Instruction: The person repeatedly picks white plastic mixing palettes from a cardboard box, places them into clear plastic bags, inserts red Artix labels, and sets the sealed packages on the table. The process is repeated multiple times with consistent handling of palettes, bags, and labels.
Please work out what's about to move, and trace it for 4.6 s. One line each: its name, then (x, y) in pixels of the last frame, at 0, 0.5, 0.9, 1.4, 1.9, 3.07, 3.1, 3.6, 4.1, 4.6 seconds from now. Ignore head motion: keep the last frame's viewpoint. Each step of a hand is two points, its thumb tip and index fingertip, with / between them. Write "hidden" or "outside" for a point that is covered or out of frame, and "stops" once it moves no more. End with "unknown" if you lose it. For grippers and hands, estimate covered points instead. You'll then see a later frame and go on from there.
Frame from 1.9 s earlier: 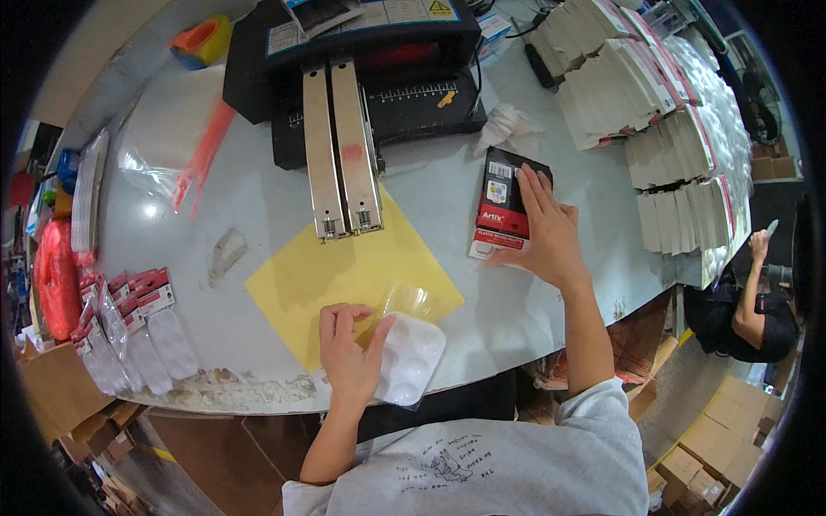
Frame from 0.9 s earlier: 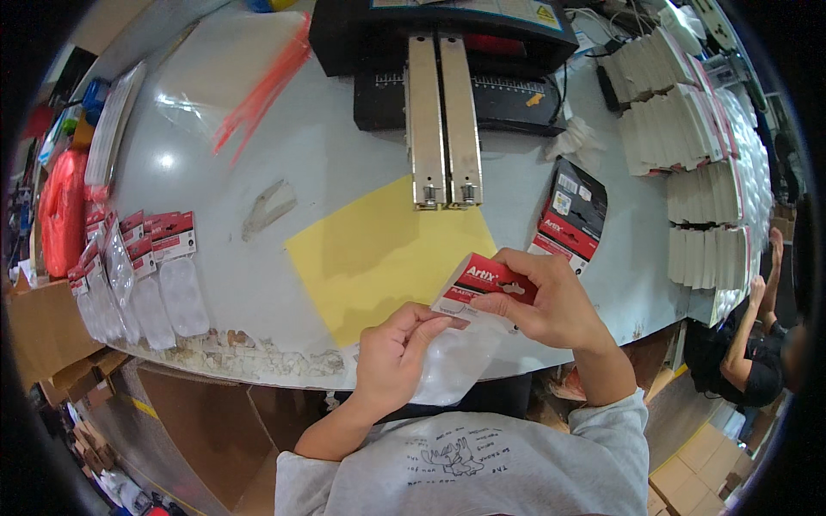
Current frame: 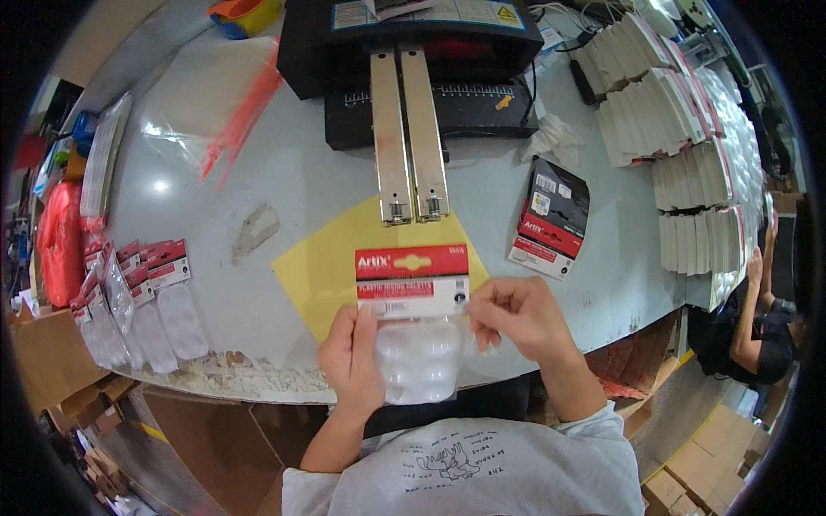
bagged white mixing palette: (418, 361) (416, 295) (348, 308) (264, 312) (264, 312) (264, 312) (264, 312) (264, 312) (189, 319) hidden
bagged white mixing palette: hidden (421, 366) (421, 366) (423, 361) (400, 373) (406, 325) (406, 321) (317, 382) (182, 329) hidden
red Artix header label: (412, 281) (393, 205) (327, 222) (235, 248) (235, 248) (235, 248) (235, 248) (235, 248) (166, 264) hidden
red Artix header label: (551, 219) (551, 219) (548, 217) (549, 217) (447, 298) (400, 231) (399, 227) (348, 254) (182, 261) hidden
left hand: (367, 301)/(381, 311) (360, 228)/(368, 256) (302, 242)/(305, 249) (415, 313)/(403, 310) (413, 323)/(417, 313) (364, 249)/(368, 273) (362, 245)/(368, 268) (327, 247)/(337, 260) (263, 303)/(245, 272) (331, 219)/(332, 190)
right hand: (467, 294)/(465, 305) (460, 225)/(454, 237) (512, 224)/(528, 202) (523, 267)/(554, 210) (446, 308)/(461, 286) (461, 245)/(456, 256) (461, 241)/(456, 252) (478, 238)/(470, 256) (524, 340)/(519, 345) (522, 493)/(514, 497)

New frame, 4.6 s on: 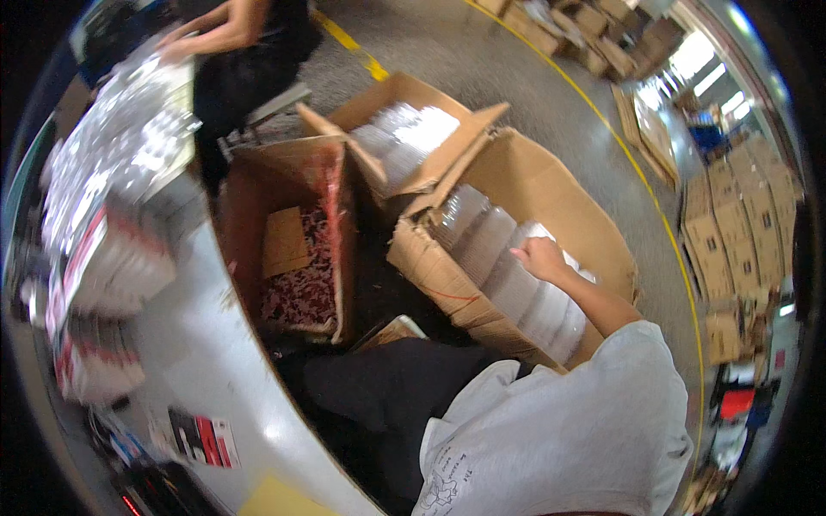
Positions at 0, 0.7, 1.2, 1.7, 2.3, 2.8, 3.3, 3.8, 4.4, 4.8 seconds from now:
stack of bagged white palettes: (460, 217) (460, 217) (460, 217) (469, 215) (474, 224) (513, 221) (348, 314) outside outside outside
left hand: outside (439, 226)/(430, 191) (428, 222)/(431, 195) (435, 211)/(430, 193) (431, 225)/(434, 198) (458, 214)/(436, 191) (484, 371)/(311, 362) outside outside/(353, 498) (392, 511)/(354, 500)
right hand: (511, 253)/(521, 256) (443, 281)/(459, 258) (432, 249)/(444, 231) (429, 255)/(436, 238) (443, 256)/(444, 228) (517, 237)/(509, 230) (408, 281)/(337, 291) outside/(317, 502) (337, 512)/(269, 494) (330, 499)/(263, 479)

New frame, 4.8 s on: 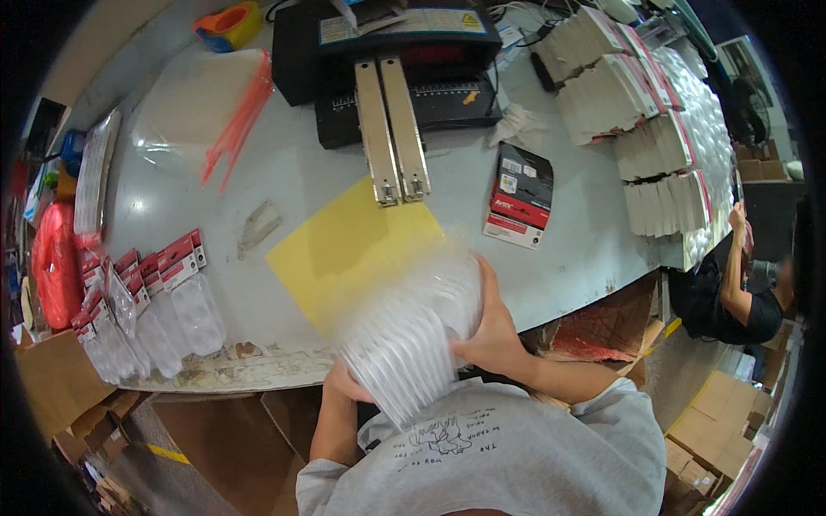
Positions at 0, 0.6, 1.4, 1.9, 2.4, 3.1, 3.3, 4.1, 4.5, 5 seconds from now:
stack of bagged white palettes: (403, 346) (405, 398) (414, 345) (408, 355) stops
smaller stack of bagged white palettes: (456, 294) (498, 316) (476, 321) (481, 330) stops
bagged white mixing palette: hidden hidden hidden (411, 348) (418, 347) (412, 346) (407, 339) (407, 276) (300, 278) (260, 258)
red Artix header label: hidden hidden (520, 194) (517, 201) (566, 207) (417, 266) (392, 253) (379, 191) (255, 218) (216, 220)
red Artix header label: hidden hidden hidden hidden hidden hidden (519, 195) (519, 195) (513, 205) (539, 220)
left hand: (374, 373)/(386, 325) (410, 409)/(390, 356) (404, 349)/(362, 309) (377, 317)/(360, 319) (391, 299)/(401, 288) (376, 298)/(383, 303) (350, 289)/(362, 294) (353, 218)/(363, 237) (265, 265)/(258, 258) (370, 321)/(360, 322)
right hand: (445, 336)/(477, 254) (472, 337)/(517, 269) (496, 317)/(517, 267) (499, 249)/(520, 177) (543, 215)/(544, 199) (447, 269)/(454, 248) (456, 277)/(451, 278) (437, 201)/(436, 215) (506, 238)/(525, 172) (520, 243)/(532, 202)

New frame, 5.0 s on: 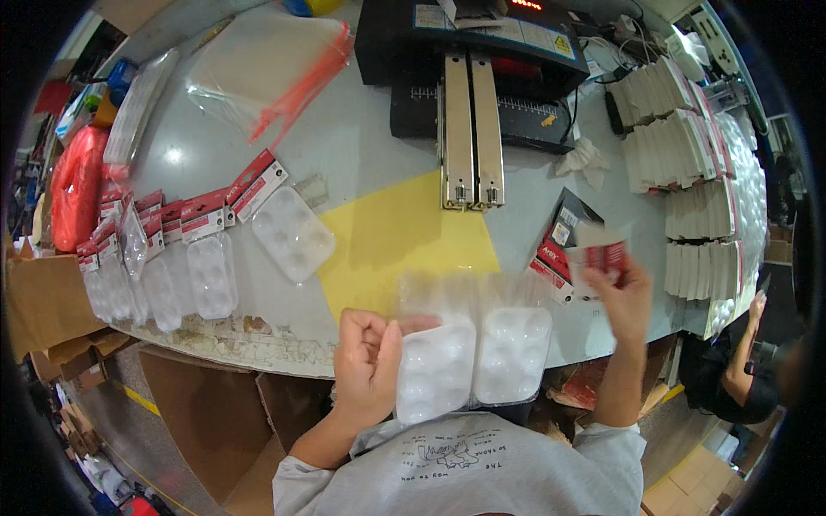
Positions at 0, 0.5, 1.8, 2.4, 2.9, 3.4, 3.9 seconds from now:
bagged white mixing palette: (435, 365) (455, 377) (449, 283) (273, 269) stops
red Artix header label: (599, 258) (499, 305) (444, 193) (244, 211) stops
bagged white mixing palette: hidden hidden (441, 361) (441, 361) (429, 365) (461, 376) (466, 376)
red Artix header label: hidden (573, 237) (573, 237) (563, 244) (598, 263) (507, 304) (500, 319)
left hand: (405, 326)/(393, 324) (449, 334)/(445, 332) (411, 209)/(409, 237) (351, 306)/(337, 294) (382, 315)/(390, 310) (450, 338)/(459, 326) (453, 337)/(449, 338)
right hand: (569, 278)/(587, 239) (494, 330)/(508, 306) (499, 222)/(489, 237) (540, 289)/(577, 224) (581, 266)/(602, 241) (508, 325)/(513, 282) (493, 330)/(496, 297)

